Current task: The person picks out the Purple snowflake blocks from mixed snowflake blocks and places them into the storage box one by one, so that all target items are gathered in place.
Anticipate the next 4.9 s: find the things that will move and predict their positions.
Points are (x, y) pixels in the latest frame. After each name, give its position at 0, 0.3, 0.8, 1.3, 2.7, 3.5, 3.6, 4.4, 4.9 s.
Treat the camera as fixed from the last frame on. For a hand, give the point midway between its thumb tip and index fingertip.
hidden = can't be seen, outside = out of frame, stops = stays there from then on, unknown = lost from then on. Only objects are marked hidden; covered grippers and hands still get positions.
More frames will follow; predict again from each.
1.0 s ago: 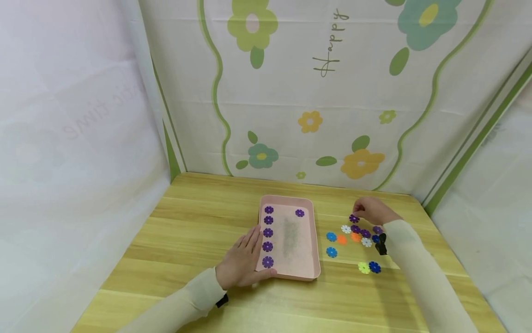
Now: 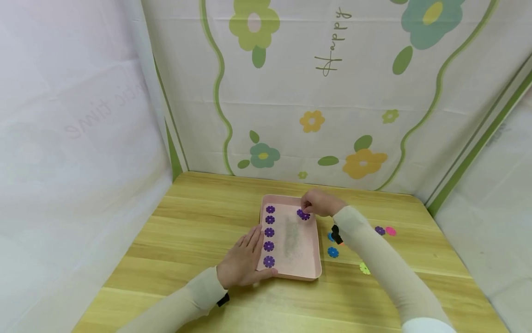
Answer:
purple snowflake block: (368, 234) (368, 234) (368, 234) (368, 234) (368, 234) (367, 233) (367, 233) (367, 234) (357, 228)
right hand: (306, 214) (302, 219) (300, 220) (310, 215) (368, 234) (368, 237) (368, 237) (370, 233) (360, 225)

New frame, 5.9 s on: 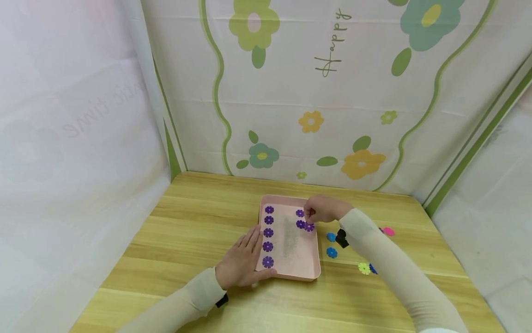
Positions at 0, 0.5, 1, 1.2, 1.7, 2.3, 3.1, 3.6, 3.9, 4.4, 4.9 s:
purple snowflake block: (309, 227) (302, 233) stops
right hand: (310, 223) (302, 231) (300, 231) (303, 226) (340, 220) (380, 226) (380, 234) stops

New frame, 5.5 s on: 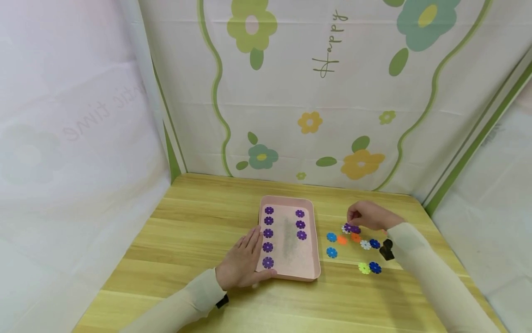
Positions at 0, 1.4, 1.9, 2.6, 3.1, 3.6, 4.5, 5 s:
purple snowflake block: (349, 227) (303, 247) stops
purple snowflake block: (356, 229) (356, 229) (356, 229) (356, 229) (356, 229) (354, 228) (354, 227) (345, 226)
right hand: (352, 226) (301, 246) (307, 233) (347, 227) (360, 224) (357, 233) (357, 227) (349, 224)

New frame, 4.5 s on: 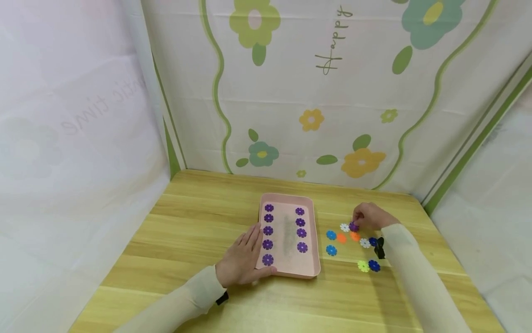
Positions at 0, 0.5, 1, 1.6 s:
purple snowflake block: (354, 226) (346, 225) (324, 239) (304, 256)
right hand: (357, 226) (349, 223) (325, 236) (304, 253)

